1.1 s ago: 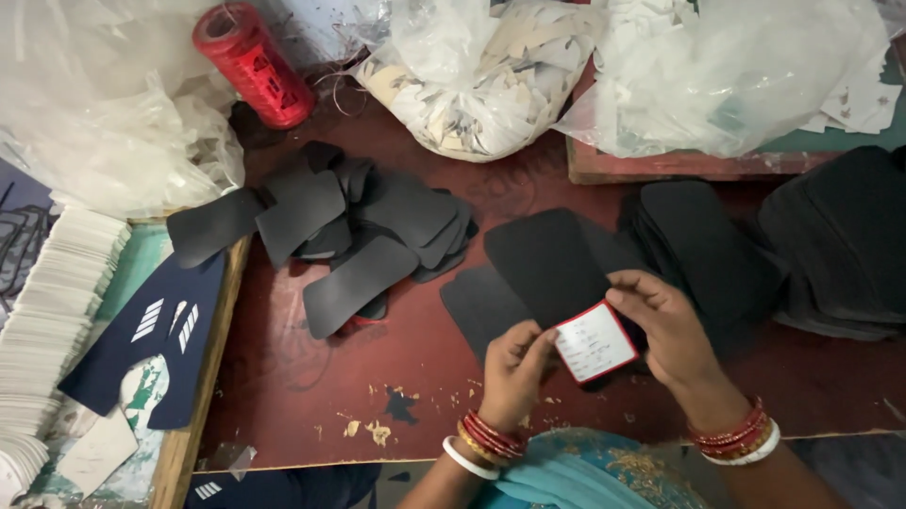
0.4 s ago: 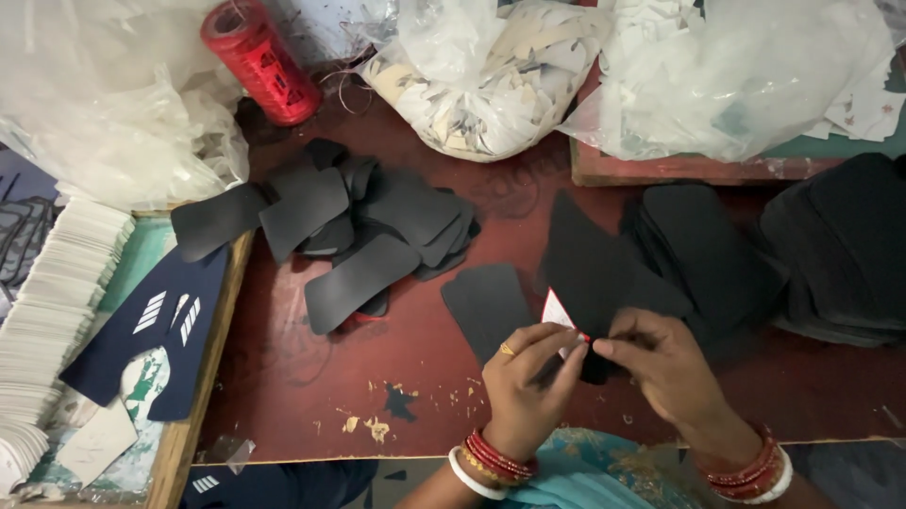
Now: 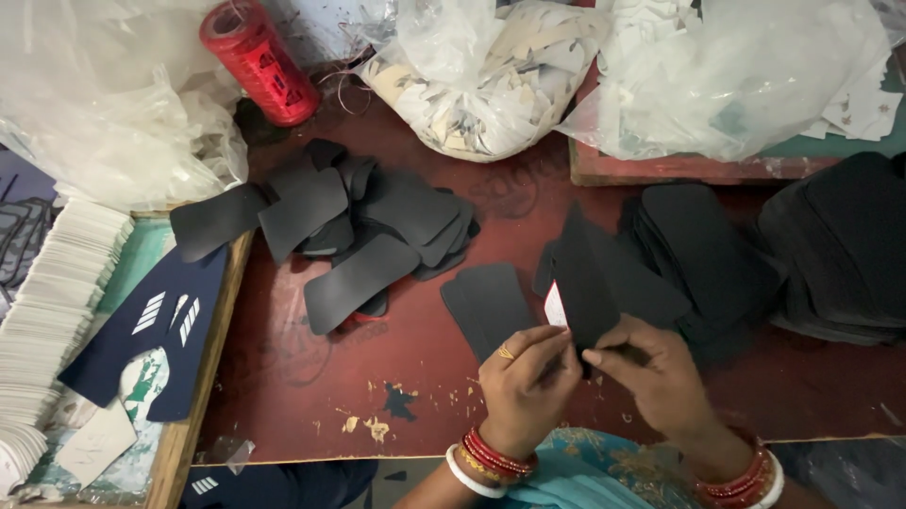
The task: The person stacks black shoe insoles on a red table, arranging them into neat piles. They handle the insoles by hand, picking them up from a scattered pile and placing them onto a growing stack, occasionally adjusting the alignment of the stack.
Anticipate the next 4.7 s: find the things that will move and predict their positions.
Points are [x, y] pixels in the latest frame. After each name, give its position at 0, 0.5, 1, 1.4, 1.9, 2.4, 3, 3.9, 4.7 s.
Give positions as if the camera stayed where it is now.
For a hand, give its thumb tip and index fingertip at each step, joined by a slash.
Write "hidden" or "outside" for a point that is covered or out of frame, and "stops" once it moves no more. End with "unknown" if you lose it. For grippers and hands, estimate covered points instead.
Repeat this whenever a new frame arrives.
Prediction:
black shoe insole: [585, 284] [580, 282] [594, 277] [581, 280] [596, 272] [647, 261] [577, 291] [648, 241] [618, 276]
white sticker label with red border: [556, 308] [549, 310] [560, 341] [561, 358] [567, 350] [595, 358] [569, 346] [591, 360] [556, 355]
left hand: [573, 343]/[568, 330] [568, 344]/[561, 338] [552, 343]/[552, 343] [559, 342]/[548, 355] [552, 349]/[550, 366] [567, 367]/[563, 379] [571, 344]/[575, 340] [576, 366]/[588, 348] [541, 357]/[553, 342]
right hand: [593, 356]/[594, 355] [588, 353]/[589, 350] [602, 341]/[607, 336] [594, 340]/[599, 342] [633, 315]/[635, 307] [690, 304]/[692, 292] [620, 329]/[629, 314] [654, 265]/[672, 309] [605, 326]/[579, 337]

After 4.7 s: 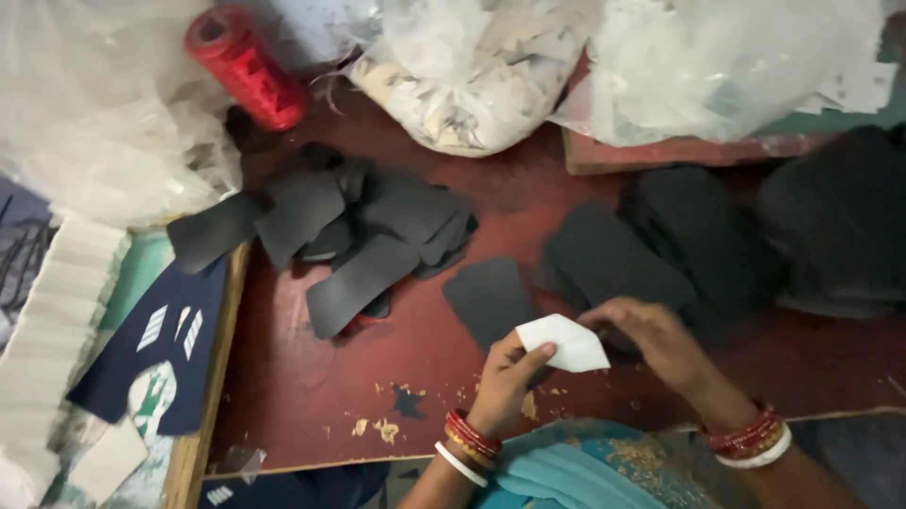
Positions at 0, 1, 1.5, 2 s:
white sticker label with red border: [563, 344] outside outside [890, 356]
left hand: [549, 347]/[560, 331] [612, 388]/[618, 358] [612, 380]/[617, 360] [613, 386]/[618, 368]
right hand: [611, 312]/[585, 324] [852, 382]/[891, 358] [883, 368]/outside [734, 393]/[769, 352]

